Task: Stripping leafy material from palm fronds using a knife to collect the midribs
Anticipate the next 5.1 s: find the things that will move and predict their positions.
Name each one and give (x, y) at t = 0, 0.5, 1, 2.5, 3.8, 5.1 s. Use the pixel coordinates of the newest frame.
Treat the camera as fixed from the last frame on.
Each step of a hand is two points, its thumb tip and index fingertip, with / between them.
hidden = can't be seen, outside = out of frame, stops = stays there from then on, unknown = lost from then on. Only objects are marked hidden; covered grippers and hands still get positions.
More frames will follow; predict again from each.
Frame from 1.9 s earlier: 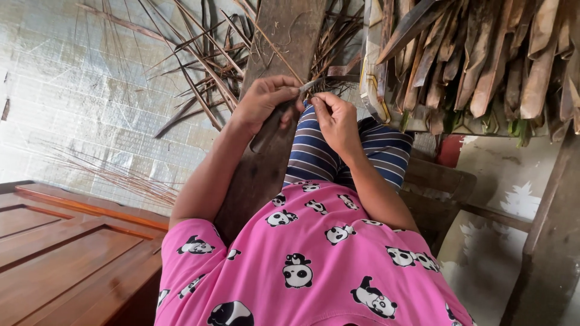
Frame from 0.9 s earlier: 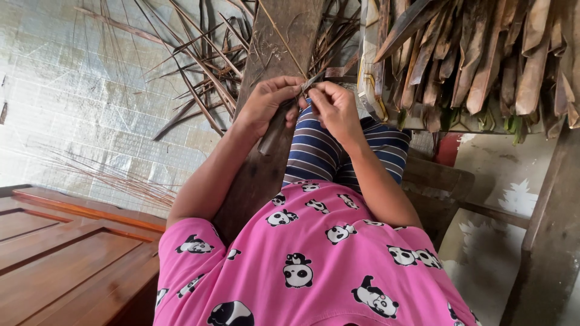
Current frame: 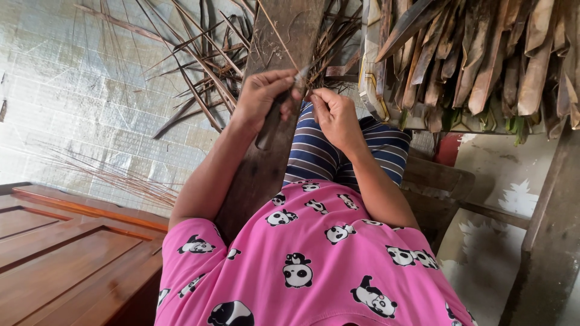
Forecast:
small knife with dark handle: (280, 105) (244, 81) (285, 110) (255, 91) (249, 89) (284, 110)
thin palm midrib: (273, 27) (260, 49) (275, 25) (259, 45) (259, 46) (264, 31)
left hand: (288, 79)/(293, 73) (235, 45)/(243, 33) (296, 90)/(301, 79) (257, 59)/(266, 54) (249, 55)/(256, 47) (297, 90)/(304, 81)
right hand: (312, 98)/(304, 107) (316, 119)/(310, 119) (312, 91)/(304, 98) (318, 111)/(317, 102) (317, 114)/(310, 120) (321, 98)/(317, 91)

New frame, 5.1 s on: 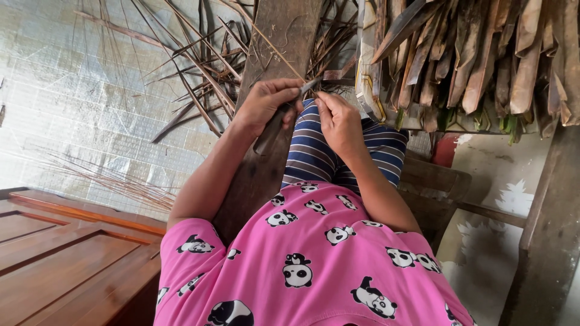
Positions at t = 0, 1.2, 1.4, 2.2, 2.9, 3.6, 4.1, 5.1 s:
small knife with dark handle: (282, 112) (288, 113) (289, 117) (284, 112) (240, 84) (276, 111) (276, 110) (255, 89)
thin palm midrib: (261, 34) (275, 26) (272, 28) (269, 32) (249, 46) (266, 25) (268, 27) (276, 20)
left hand: (294, 92)/(301, 83) (296, 88)/(300, 78) (302, 92)/(305, 84) (294, 86)/(295, 84) (237, 53)/(244, 50) (287, 82)/(289, 77) (288, 87)/(291, 84) (252, 57)/(260, 45)
right hand: (318, 100)/(313, 93) (314, 93)/(313, 90) (313, 95)/(313, 92) (310, 98)/(308, 89) (308, 113)/(306, 103) (298, 88)/(292, 89) (302, 94)/(294, 98) (308, 101)/(301, 96)

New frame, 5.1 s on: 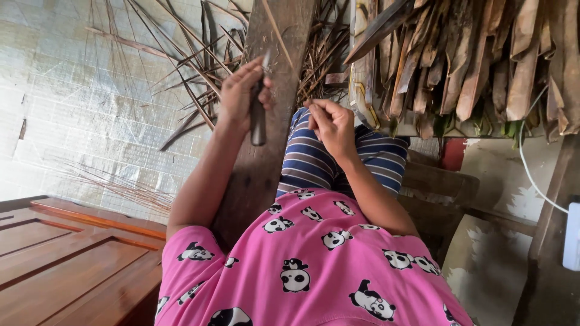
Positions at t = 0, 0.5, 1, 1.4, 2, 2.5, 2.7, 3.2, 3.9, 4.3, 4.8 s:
small knife with dark handle: (258, 98) (275, 71) (274, 67) (272, 70) (249, 61) (249, 67) (247, 65) (291, 93) (300, 93) (297, 93) (271, 70)
thin palm midrib: (276, 32) outside outside (262, 2) outside outside (277, 1) (261, 1) (271, 5) (277, 3) (280, 34)
left hand: (255, 68)/(263, 56) (269, 40)/(276, 37) (267, 39)/(275, 34) (270, 47)/(275, 38) (253, 40)/(241, 27) (243, 53)/(232, 35) (238, 44)/(236, 31) (296, 67)/(303, 58) (310, 74)/(312, 66) (310, 74)/(311, 70) (270, 43)/(275, 32)
right hand: (310, 109)/(303, 104) (306, 71)/(296, 68) (301, 75)/(295, 73) (297, 73)/(293, 74) (305, 68)/(299, 66) (301, 75)/(296, 72) (304, 72)/(299, 69) (311, 67)/(310, 61) (324, 69)/(320, 76) (326, 77)/(324, 81) (329, 96)/(323, 97)

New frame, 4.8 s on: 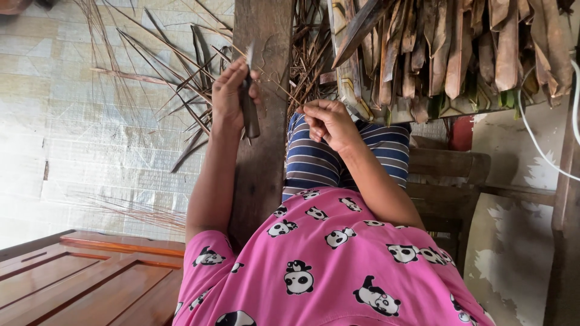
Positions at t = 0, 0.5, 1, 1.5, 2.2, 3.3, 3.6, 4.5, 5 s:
small knife with dark handle: (246, 91) (281, 113) (274, 111) (240, 91) (275, 113) (267, 109) (238, 97) (248, 99) (272, 115)
thin palm midrib: (246, 58) (247, 33) (238, 41) (238, 64) (245, 34) (245, 39) (243, 56) (251, 66) (250, 52)
left hand: (241, 67)/(245, 56) (286, 92)/(289, 85) (276, 87)/(278, 83) (230, 67)/(233, 57) (282, 88)/(286, 84) (269, 81)/(277, 77) (229, 65)/(236, 55) (240, 70)/(244, 65) (273, 88)/(277, 82)
right hand: (306, 109)/(299, 111) (301, 94)/(298, 94) (297, 92)/(294, 86) (305, 110)/(301, 102) (299, 93)/(294, 92) (297, 92)/(293, 100) (308, 107)/(301, 111) (319, 109)/(313, 105) (315, 106)/(312, 100)

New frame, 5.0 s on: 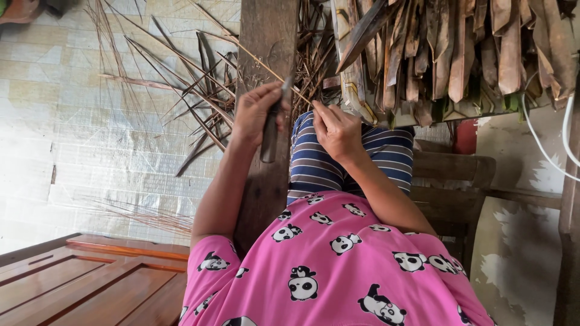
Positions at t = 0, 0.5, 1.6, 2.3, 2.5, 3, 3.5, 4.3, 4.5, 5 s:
small knife with dark handle: (274, 118) (210, 103) (203, 123) (195, 118) (196, 118) (216, 86) (173, 57) (205, 116) (293, 108) (282, 112)
thin palm midrib: (251, 55) (243, 90) (310, 49) (280, 72) (276, 84) (275, 91) (284, 101) (371, 38) (315, 28) (265, 34)
left hand: (275, 90)/(279, 85) (194, 74)/(198, 63) (214, 107)/(210, 105) (196, 99)/(184, 90) (197, 99)/(190, 91) (227, 58)/(229, 79) (166, 16)/(174, 26) (207, 76)/(214, 84) (322, 109)/(320, 97) (305, 97)/(305, 94)
right hand: (317, 109)/(313, 103) (352, 146)/(348, 140) (416, 171)/(411, 164) (401, 173)/(395, 167) (390, 170)/(386, 171) (396, 177)/(391, 173) (411, 183)/(409, 175) (402, 156)/(395, 148) (362, 134)/(355, 128) (325, 128)/(321, 121)

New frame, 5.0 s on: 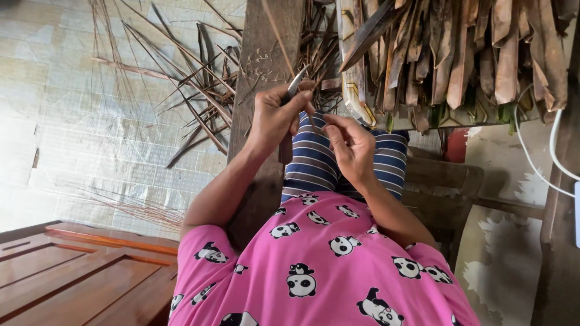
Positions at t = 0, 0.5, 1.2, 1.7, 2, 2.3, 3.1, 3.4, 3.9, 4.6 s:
small knife with dark handle: (287, 107) (271, 105) (243, 75) (269, 49) (262, 49) (246, 47) (197, 49) (252, 55) (231, 46) (240, 52)
thin palm midrib: (275, 27) (320, 42) (295, 13) (350, 5) outside (403, 15) (424, 22) (429, 16) (410, 17) (407, 21)
left hand: (311, 94)/(311, 91) (289, 91)/(299, 76) (228, 42)/(247, 33) (265, 18)/outside (255, 21)/outside (239, 18)/outside (180, 17)/(179, 3) (249, 20)/(243, 2) (221, 14)/(227, 15) (235, 16)/(242, 6)
right hand: (328, 126)/(325, 119) (311, 85)/(304, 73) (315, 1)/(306, 4) outside/(328, 10) outside/(312, 16) (292, 6)/(290, 9) (308, 7)/(309, 17) (298, 2)/(301, 18) (300, 8)/(295, 18) (302, 17)/(295, 23)

